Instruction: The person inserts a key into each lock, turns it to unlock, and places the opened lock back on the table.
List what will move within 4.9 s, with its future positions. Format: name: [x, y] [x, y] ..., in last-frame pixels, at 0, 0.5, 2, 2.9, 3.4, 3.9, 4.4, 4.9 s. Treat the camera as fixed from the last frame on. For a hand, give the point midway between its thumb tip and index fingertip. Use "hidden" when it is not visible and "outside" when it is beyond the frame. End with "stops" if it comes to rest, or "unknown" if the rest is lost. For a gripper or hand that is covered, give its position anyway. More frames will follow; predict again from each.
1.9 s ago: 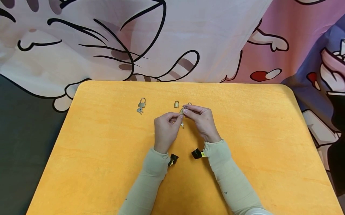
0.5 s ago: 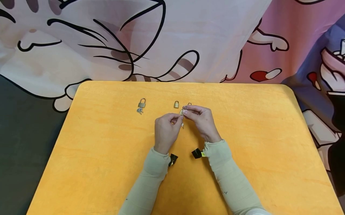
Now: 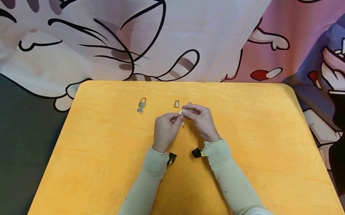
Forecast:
small brass padlock: [181, 111] [177, 111] [158, 101] stops
small silver key: [180, 115] [175, 115] [158, 106] stops
left hand: [182, 116] [174, 116] [171, 123] [172, 123] [177, 124] [176, 124] stops
right hand: [183, 109] [177, 108] [157, 100] [161, 99] [177, 99] [177, 105] stops

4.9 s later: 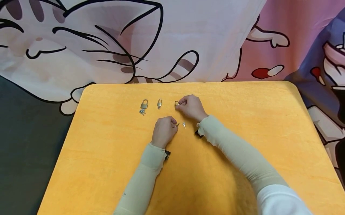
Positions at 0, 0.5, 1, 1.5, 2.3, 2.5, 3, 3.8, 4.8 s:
medium brass padlock: [177, 105] [181, 105] [183, 106] stops
silver key: [177, 124] [178, 117] stops
left hand: [176, 126] [178, 119] [178, 114] [181, 115] [182, 115] [182, 115] [182, 116] [179, 116] [179, 115]
right hand: [176, 106] [180, 104] [183, 105] [184, 107] stops

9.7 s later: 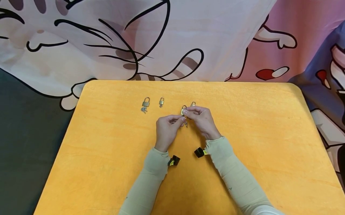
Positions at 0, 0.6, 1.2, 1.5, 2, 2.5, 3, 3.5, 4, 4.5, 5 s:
medium brass padlock: [183, 111] [183, 111] [183, 112] [183, 112] [183, 111] [183, 111] [183, 111] [181, 111] [179, 107] [169, 103] [173, 103]
silver key: [183, 116] [183, 117] [183, 116] [183, 116] [183, 116] [183, 117] [183, 117] [181, 116] [178, 111] [169, 108] [173, 108]
right hand: [183, 111] [183, 111] [183, 111] [183, 111] [183, 112] [183, 112] [182, 111] [183, 110] [179, 105] [170, 103] [173, 103]

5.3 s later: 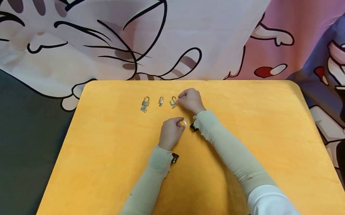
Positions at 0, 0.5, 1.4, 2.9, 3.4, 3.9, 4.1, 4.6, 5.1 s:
brass padlock: hidden [193, 103] [191, 103] [190, 107] [188, 108] stops
silver key: [185, 122] [185, 122] [187, 124] [184, 113] stops
left hand: [184, 122] [185, 120] [185, 125] [184, 114] stops
right hand: [177, 100] [194, 96] [190, 105] [190, 107] [188, 108] stops

